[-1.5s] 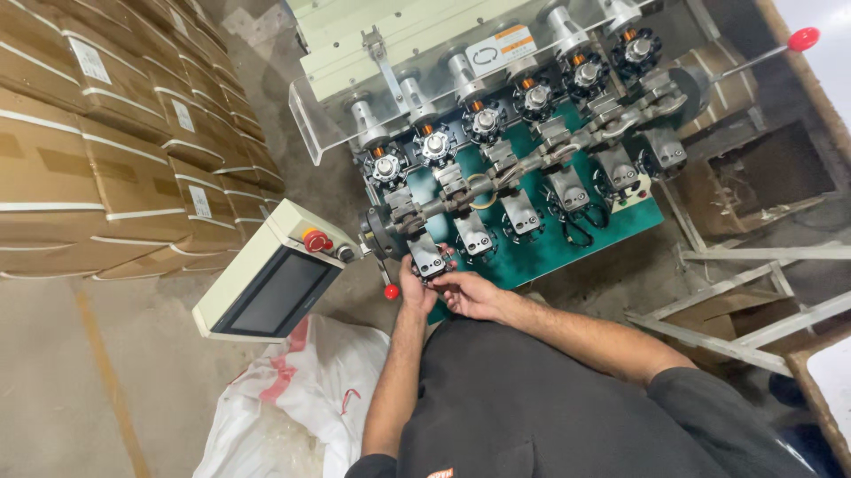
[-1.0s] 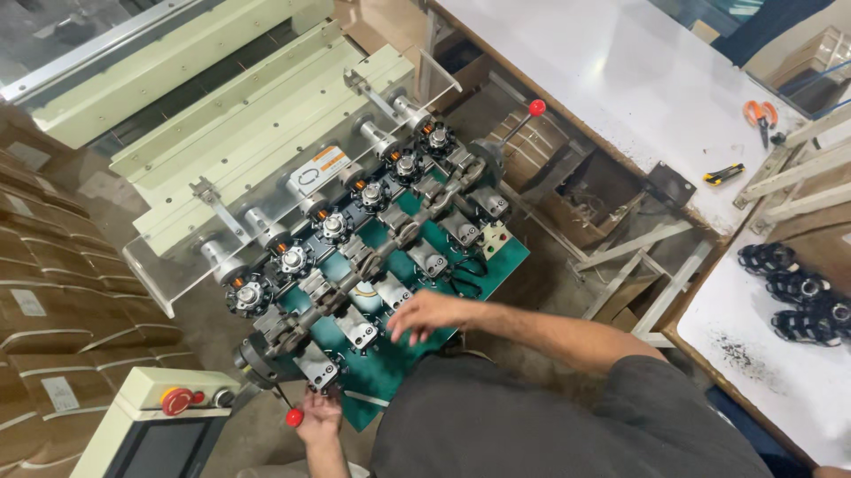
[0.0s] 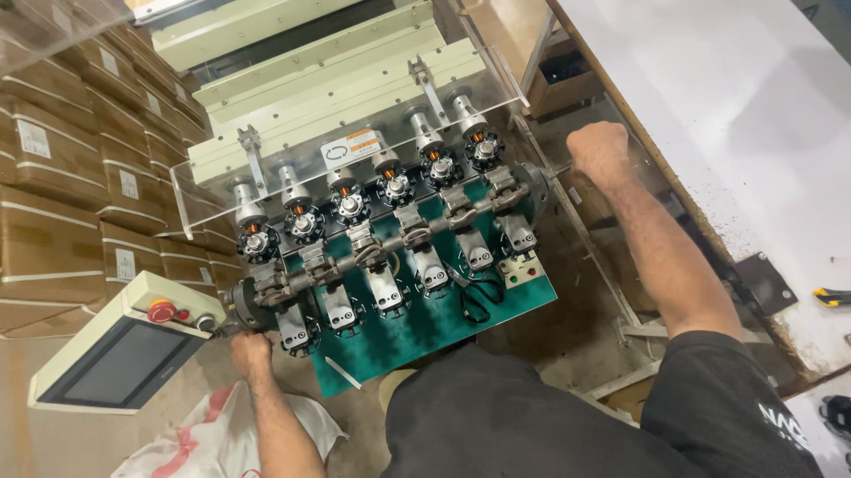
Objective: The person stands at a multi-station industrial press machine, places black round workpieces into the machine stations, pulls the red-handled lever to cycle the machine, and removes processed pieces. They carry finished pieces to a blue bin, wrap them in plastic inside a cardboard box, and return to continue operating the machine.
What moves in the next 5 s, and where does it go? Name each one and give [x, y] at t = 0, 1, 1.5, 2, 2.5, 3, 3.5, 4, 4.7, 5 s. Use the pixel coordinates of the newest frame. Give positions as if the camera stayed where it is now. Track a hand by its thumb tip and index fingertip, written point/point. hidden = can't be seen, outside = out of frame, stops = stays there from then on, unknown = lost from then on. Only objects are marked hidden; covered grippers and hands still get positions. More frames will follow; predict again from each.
roll of masking tape: [382, 263] [382, 263] [382, 263] [382, 263] [382, 263] hidden hidden hidden hidden [366, 361]
left hand: [261, 335]/[262, 334] [256, 324]/[252, 325] [257, 326]/[253, 329] [256, 326]/[257, 332] [258, 335]/[256, 338] [239, 345]/[247, 345] [246, 352]/[254, 343] [247, 353]/[256, 347] [329, 361]/[342, 356] [345, 348]/[375, 354]
right hand: [574, 172]/[584, 156] [570, 165]/[578, 150] [572, 164]/[582, 151] [574, 168]/[582, 156] [579, 176]/[591, 161] [565, 208]/[574, 204] [527, 185]/[536, 170] [519, 267]/[523, 265] [389, 309]/[389, 304] [375, 363]/[369, 360]

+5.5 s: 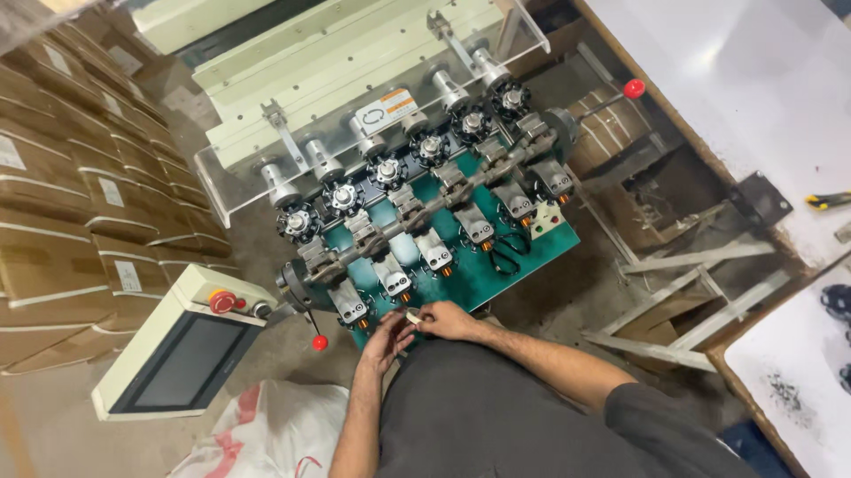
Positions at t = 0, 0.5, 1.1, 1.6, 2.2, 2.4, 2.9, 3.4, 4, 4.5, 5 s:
roll of masking tape: [415, 319] [446, 364] [438, 367] [437, 363] [439, 354] [437, 351] [440, 370] [437, 362] [440, 375] stops
left hand: [401, 309]/[407, 307] [452, 357]/[452, 361] [409, 309]/[381, 297] [408, 305]/[385, 308] [439, 345]/[435, 346] [437, 344]/[434, 343] [403, 311]/[385, 307] [438, 350]/[434, 352] [404, 323]/[380, 311] [423, 347]/[415, 349] [408, 333]/[392, 330]
right hand: [417, 327]/[418, 320] [442, 358]/[451, 342] [428, 336]/[430, 338] [428, 331]/[433, 335] [437, 347]/[434, 333] [432, 345]/[430, 333] [427, 336]/[425, 339] [431, 345]/[420, 343] [429, 339]/[430, 342] [422, 350]/[423, 343] [427, 347]/[424, 350]

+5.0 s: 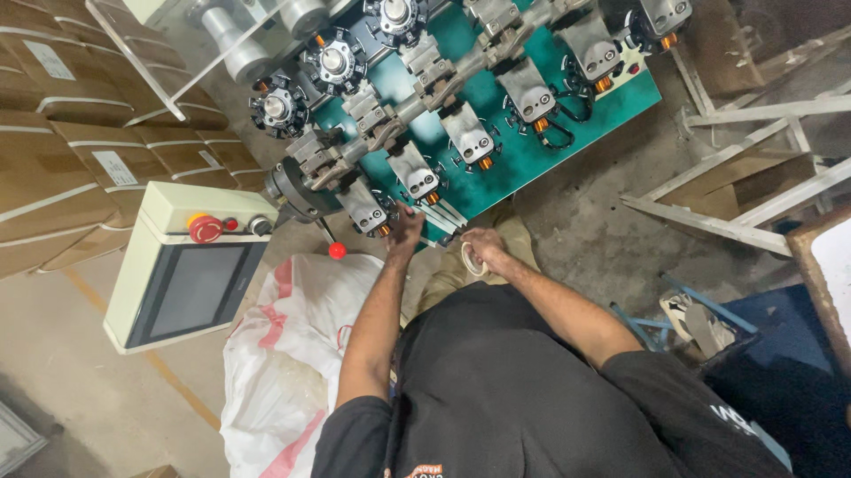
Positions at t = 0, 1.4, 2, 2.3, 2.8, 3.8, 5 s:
roll of masking tape: [473, 258] [461, 261] [462, 259] [457, 264] [445, 262] [467, 133] [467, 133]
black-handled scissors: [561, 122] [561, 122] [561, 122] [561, 122] [561, 122] [554, 105] [663, 112]
left hand: [432, 211]/[414, 208] [420, 220]/[414, 221] [439, 237]/[430, 241] [431, 234]/[422, 234] [406, 217]/[391, 211] [385, 268]/[381, 276] [522, 203]/[520, 192]
right hand: [455, 228]/[451, 231] [434, 243]/[436, 245] [442, 241]/[434, 243] [435, 246]/[435, 241] [436, 228]/[436, 231] [520, 98]/[531, 70] [668, 130]/[655, 118]

